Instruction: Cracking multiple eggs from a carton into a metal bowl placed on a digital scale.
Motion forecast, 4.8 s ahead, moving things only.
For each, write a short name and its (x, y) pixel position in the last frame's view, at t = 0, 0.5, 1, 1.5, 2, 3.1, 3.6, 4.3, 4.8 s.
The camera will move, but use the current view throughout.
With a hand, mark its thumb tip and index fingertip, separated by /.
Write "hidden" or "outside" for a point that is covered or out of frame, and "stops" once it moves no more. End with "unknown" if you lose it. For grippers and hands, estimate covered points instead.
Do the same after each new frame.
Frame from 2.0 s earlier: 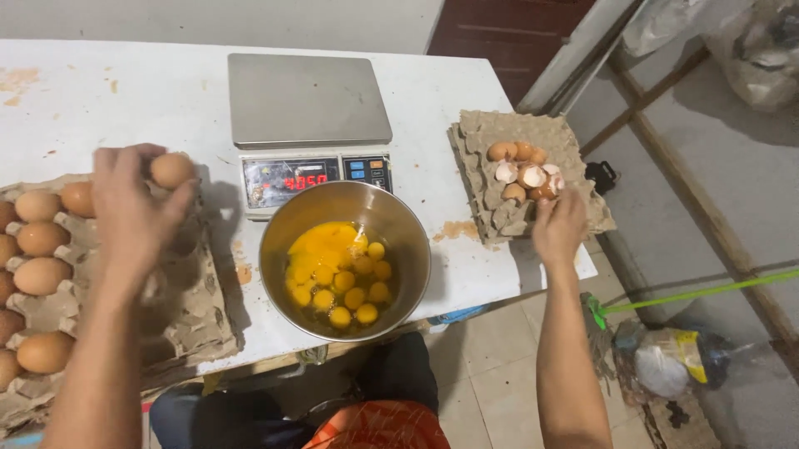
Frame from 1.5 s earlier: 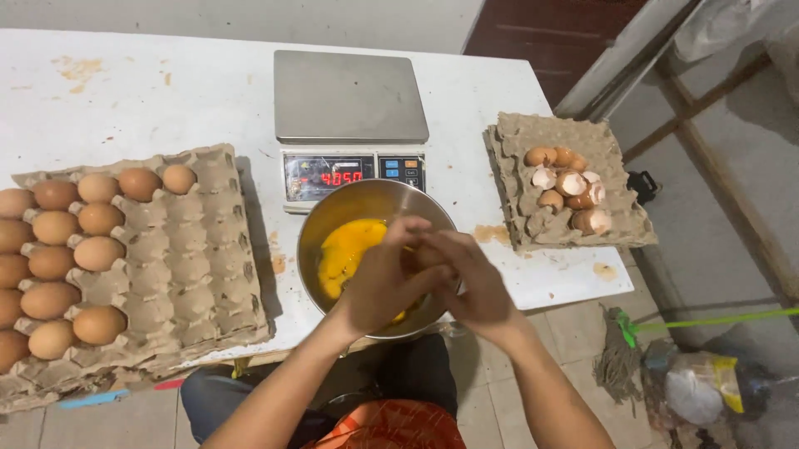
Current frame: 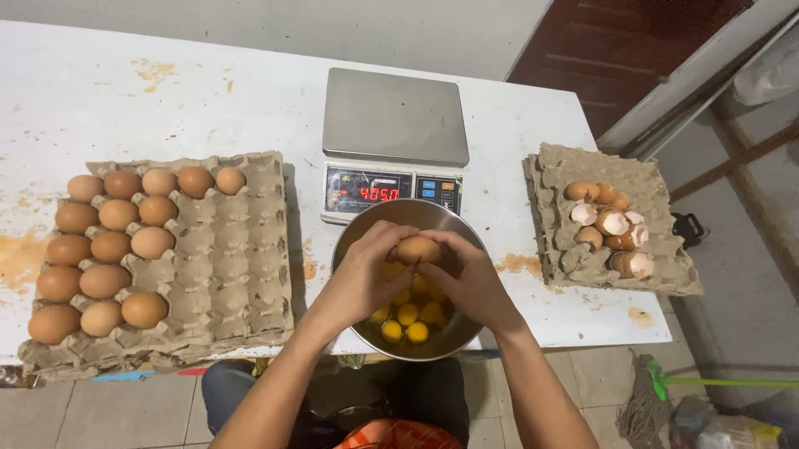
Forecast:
brown egg: (417, 249) (419, 259) (418, 251) (423, 253) (429, 259) (446, 254) stops
left hand: (414, 275)/(423, 232) (419, 284)/(421, 245) (408, 271)/(422, 233) (403, 271)/(421, 232) (406, 271)/(424, 239) (417, 280)/(430, 262) (422, 283)/(438, 264) stops
right hand: (416, 266)/(415, 235) (418, 274)/(418, 244) (440, 257)/(427, 233) (466, 249)/(441, 236) (463, 249)/(441, 240) (430, 262)/(460, 228) (430, 263)/(457, 231) stops

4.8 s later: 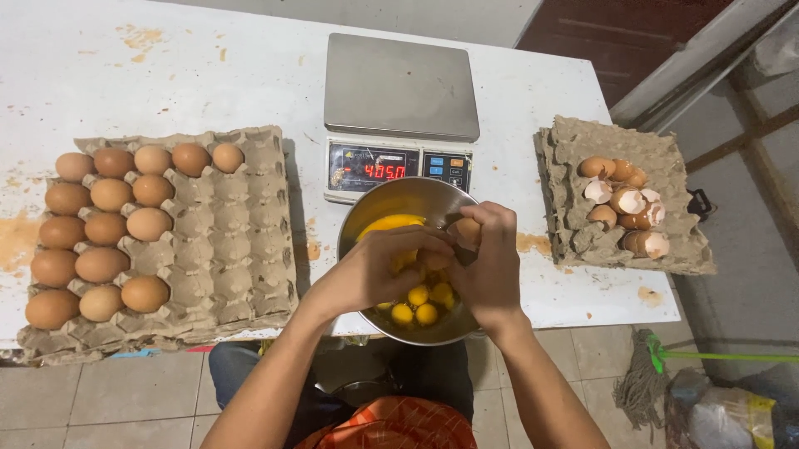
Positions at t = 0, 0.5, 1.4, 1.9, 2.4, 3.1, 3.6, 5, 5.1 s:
brown egg: (461, 234) (436, 229) (517, 218) (665, 246) (658, 243) (647, 237) stops
darker brown egg: (190, 158) (190, 158) (190, 158) (190, 158) (190, 158) (204, 153) (216, 149) (505, 239) (481, 242)
left hand: (421, 271)/(453, 255) (419, 251)/(430, 207) (427, 251)/(436, 198) (422, 247)/(424, 188) (426, 247)/(423, 191) (249, 181)/(227, 141) (242, 171)/(213, 132) (425, 251)/(434, 215) (429, 256)/(440, 215)
right hand: (440, 247)/(466, 207) (440, 248)/(446, 206) (498, 226)/(534, 196) (659, 247)/(688, 249) (634, 214)/(659, 204) (531, 226)/(538, 193) (544, 244)/(548, 214) (493, 255)/(505, 206) (474, 254)/(482, 208)

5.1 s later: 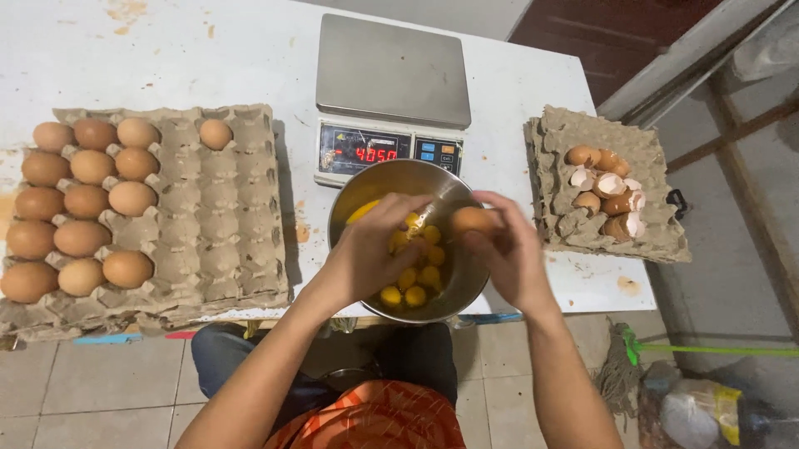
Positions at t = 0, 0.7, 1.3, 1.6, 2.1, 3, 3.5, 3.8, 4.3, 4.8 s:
darker brown egg: (474, 223) (417, 218) (416, 231) (417, 232) (423, 228) (432, 224) (429, 220) (435, 211) (448, 215) (445, 215)
left hand: (422, 237)/(435, 197) (415, 246)/(421, 202) (417, 257)/(420, 220) (414, 257)/(418, 218) (410, 253)/(418, 215) (403, 242)/(424, 208) (405, 235)/(423, 201) (404, 229)/(422, 198) (426, 245)/(439, 228) (414, 255)/(441, 235)
right hand: (466, 237)/(476, 192) (416, 232)/(414, 207) (417, 248)/(415, 214) (418, 247)/(415, 215) (422, 242)/(416, 209) (467, 215)/(443, 201) (452, 216)/(436, 204) (433, 221)/(447, 188) (434, 227)/(453, 188) (432, 235)/(449, 191)

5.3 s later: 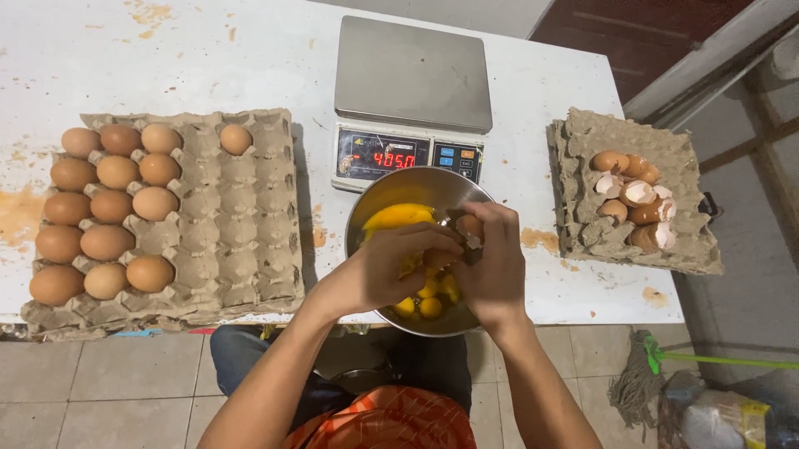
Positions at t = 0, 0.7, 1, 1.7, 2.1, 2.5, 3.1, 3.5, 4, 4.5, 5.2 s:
darker brown egg: (464, 232) (453, 233) (457, 233) (451, 248) (466, 231) (464, 234) (454, 239) stops
left hand: (420, 274)/(460, 251) (429, 249)/(437, 207) (429, 239)/(431, 204) (427, 243)/(442, 208) (418, 228)/(426, 192) (423, 241)/(424, 185) (431, 248)/(453, 217) (432, 249)/(452, 223) stops
right hand: (457, 254)/(467, 202) (445, 242)/(465, 204) (445, 242)/(467, 209) (434, 264)/(446, 204) (454, 242)/(469, 205) (456, 240)/(489, 186) (441, 247)/(451, 195) (440, 253)/(446, 206) (440, 254)/(444, 211) stops

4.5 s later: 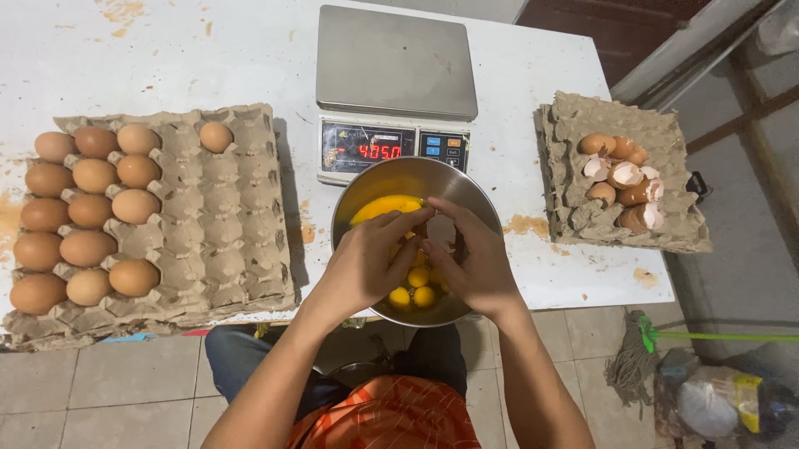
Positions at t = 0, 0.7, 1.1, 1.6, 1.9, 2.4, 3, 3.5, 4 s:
darker brown egg: (439, 231) (440, 231) (439, 231) (478, 211) (611, 194) (638, 206) (664, 217) stops
left hand: (417, 241)/(437, 215) (416, 241)/(435, 216) (416, 241)/(434, 217) (413, 243)/(428, 195) (419, 251)/(431, 203) (419, 258)/(431, 214) (419, 238)/(427, 205) (406, 236)/(419, 227) (294, 239)/(317, 220)
right hand: (428, 245)/(429, 204) (428, 245)/(429, 202) (427, 245)/(428, 203) (467, 220)/(494, 184) (599, 191)/(630, 178) (668, 208)/(714, 205) (427, 224)/(424, 193) (439, 221)/(434, 202) (438, 223)/(433, 205)

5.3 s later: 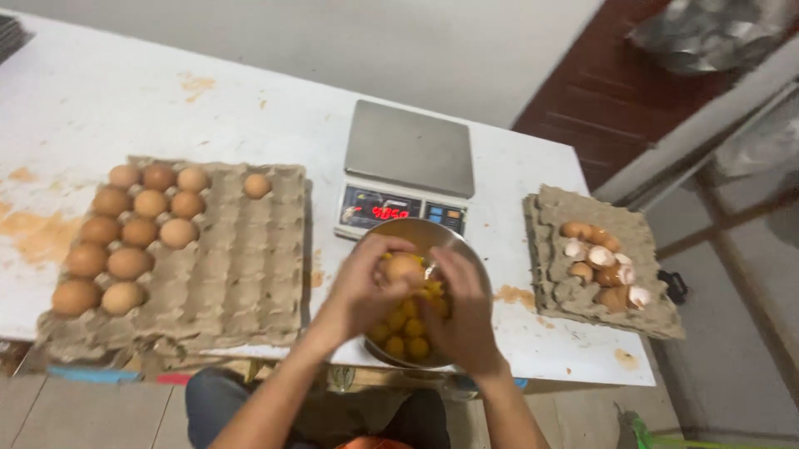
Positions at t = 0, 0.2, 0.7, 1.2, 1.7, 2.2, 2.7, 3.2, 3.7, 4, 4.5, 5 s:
brown egg: (403, 269) (450, 287) (529, 276) (510, 277) (427, 269) (424, 273) (424, 266) (423, 263) (420, 258) (426, 259) (440, 285) (436, 286)
left hand: (408, 285)/(412, 251) (453, 303)/(448, 252) (437, 288)/(443, 251) (435, 286)/(439, 252) (421, 282)/(443, 249) (423, 290)/(428, 266) (420, 279)/(429, 247) (414, 272)/(424, 240) (410, 261)/(419, 235) (416, 263)/(422, 244) (429, 296)/(444, 282) (421, 299)/(450, 277)
right hand: (423, 295)/(432, 251) (452, 308)/(457, 270) (510, 288)/(521, 257) (499, 289)/(505, 253) (434, 263)/(427, 248) (424, 281)/(422, 257) (442, 277)/(425, 249) (451, 267)/(433, 257) (445, 269)/(425, 261) (445, 269)/(436, 244) (434, 285)/(445, 238) (446, 285)/(447, 234)

